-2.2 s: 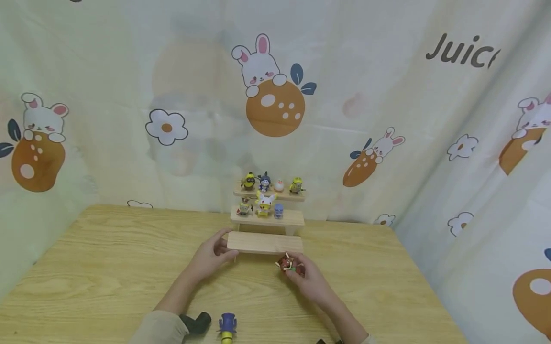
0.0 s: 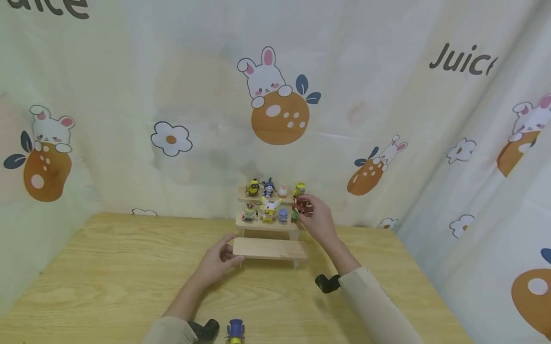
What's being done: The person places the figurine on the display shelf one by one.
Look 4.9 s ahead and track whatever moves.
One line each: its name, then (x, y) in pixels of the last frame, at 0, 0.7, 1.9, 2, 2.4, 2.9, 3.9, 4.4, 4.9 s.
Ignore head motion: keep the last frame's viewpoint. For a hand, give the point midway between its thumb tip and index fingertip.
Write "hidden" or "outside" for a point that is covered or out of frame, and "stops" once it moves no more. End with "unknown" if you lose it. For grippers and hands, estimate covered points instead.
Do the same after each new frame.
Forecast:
yellow minion figurine with blue cape: (236, 333) (236, 333) (236, 333) (236, 333) (236, 333) (236, 333) (249, 307) (255, 297) (258, 284)
right hand: (305, 205) (305, 204) (304, 203) (304, 203) (315, 199) (248, 287) (251, 306) (259, 296) (264, 279)

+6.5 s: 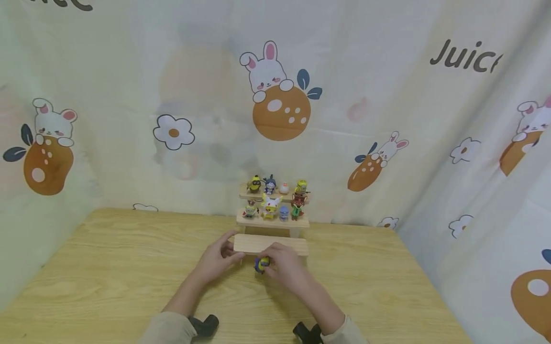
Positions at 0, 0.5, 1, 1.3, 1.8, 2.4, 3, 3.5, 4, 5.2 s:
yellow minion figurine with blue cape: (262, 265) (252, 235) stops
pink pig figurine: hidden hidden hidden hidden hidden hidden hidden (260, 335) (277, 267) (267, 244)
right hand: (271, 260) (260, 231) (257, 232) (258, 234) (257, 235) (267, 252) outside (266, 327) (284, 261) (275, 241)

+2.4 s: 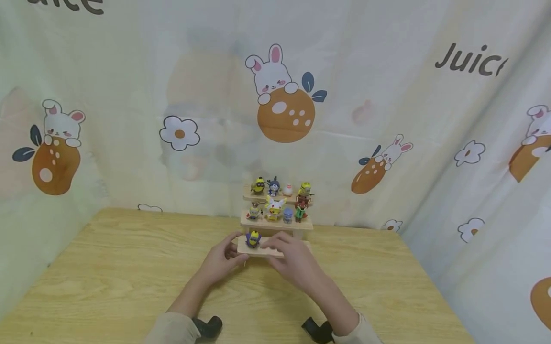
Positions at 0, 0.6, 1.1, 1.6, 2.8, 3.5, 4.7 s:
pink pig figurine: hidden hidden (263, 337) (281, 269) (271, 246) (272, 245) (266, 240)
right hand: (270, 253) outside (269, 328) (288, 262) (278, 242) (279, 241) (277, 264)

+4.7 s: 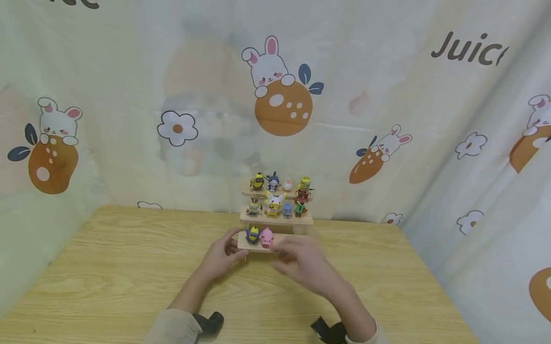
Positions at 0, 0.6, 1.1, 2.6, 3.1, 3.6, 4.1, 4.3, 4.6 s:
yellow minion figurine in green overalls: hidden hidden hidden (288, 245) (280, 322) (270, 334) (276, 301) (280, 291) (284, 286)
right hand: (278, 258) outside unknown

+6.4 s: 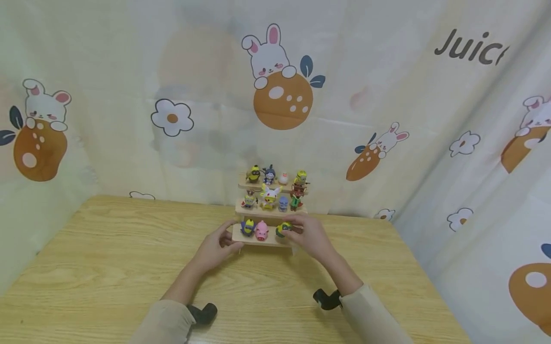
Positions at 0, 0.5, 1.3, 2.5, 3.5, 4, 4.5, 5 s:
right hand: (290, 225) (284, 224) (284, 225) (284, 225) (284, 226) (290, 225) (307, 233) (310, 231)

